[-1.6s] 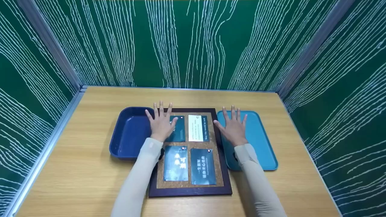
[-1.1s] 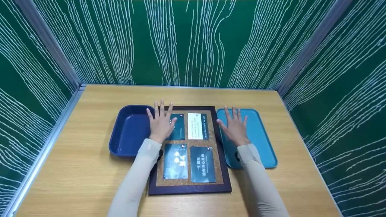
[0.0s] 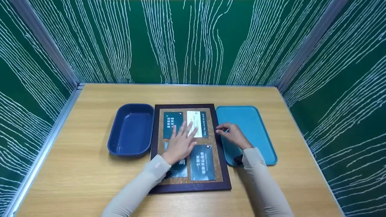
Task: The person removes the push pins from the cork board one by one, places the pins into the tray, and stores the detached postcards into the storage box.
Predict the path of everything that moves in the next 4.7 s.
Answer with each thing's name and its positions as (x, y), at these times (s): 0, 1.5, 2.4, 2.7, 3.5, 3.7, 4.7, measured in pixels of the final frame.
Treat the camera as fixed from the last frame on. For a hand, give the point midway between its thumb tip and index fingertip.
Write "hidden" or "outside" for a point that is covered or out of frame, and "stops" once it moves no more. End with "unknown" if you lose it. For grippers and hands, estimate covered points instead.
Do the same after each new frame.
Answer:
left hand: (205, 133) (213, 157) (213, 157) unknown
right hand: (224, 128) (216, 144) stops

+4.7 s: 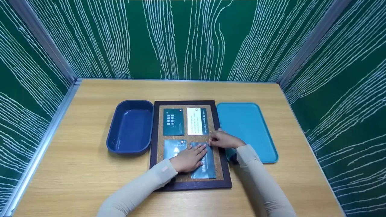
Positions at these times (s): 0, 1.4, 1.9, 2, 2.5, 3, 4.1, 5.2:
small silver push pin: (210, 144) (210, 144) (210, 143) (210, 144) (214, 136) (225, 128) (238, 124) (239, 127)
right hand: (217, 142) (218, 142) (218, 141) (218, 141) (223, 135) (232, 126) (247, 123) (249, 126)

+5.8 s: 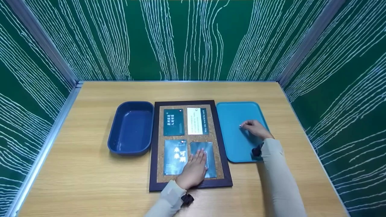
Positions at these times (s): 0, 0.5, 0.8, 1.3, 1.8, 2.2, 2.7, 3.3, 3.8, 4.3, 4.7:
right hand: (249, 125) (249, 125) (249, 125) (250, 125) (250, 125) (246, 123) (238, 124) (229, 131) (224, 134) (224, 137) (223, 139)

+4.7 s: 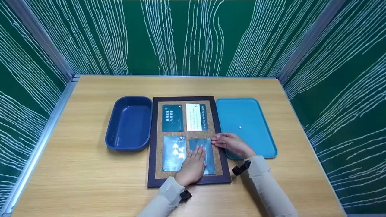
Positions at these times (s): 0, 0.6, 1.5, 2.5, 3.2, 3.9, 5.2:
left hand: (213, 155) (213, 155) (213, 155) (214, 155) (214, 155) (190, 126) (118, 110)
right hand: (222, 135) (222, 136) (220, 137) (218, 144) stops

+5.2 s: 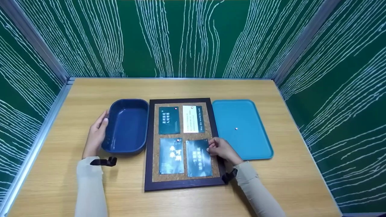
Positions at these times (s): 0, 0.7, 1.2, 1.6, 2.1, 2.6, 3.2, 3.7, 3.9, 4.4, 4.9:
teal postcard with two lines of white Chinese text: (198, 158) (198, 158) (199, 157) (198, 154) (191, 139) (178, 131) (155, 123) (139, 123) (135, 124) (129, 127) (128, 130)
left hand: (114, 113) (111, 118) (114, 120) stops
right hand: (216, 146) (215, 146) (216, 145) (215, 141) (209, 126) (197, 119) (176, 113) (161, 112) (157, 113) (150, 117) (147, 118)

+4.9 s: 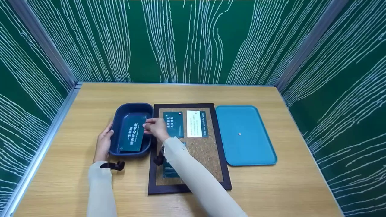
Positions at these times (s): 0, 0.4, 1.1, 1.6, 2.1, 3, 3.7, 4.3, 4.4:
right hand: (152, 122) (151, 123) (152, 123) (152, 123) (154, 123) (167, 127) (180, 130) (187, 134) (188, 135)

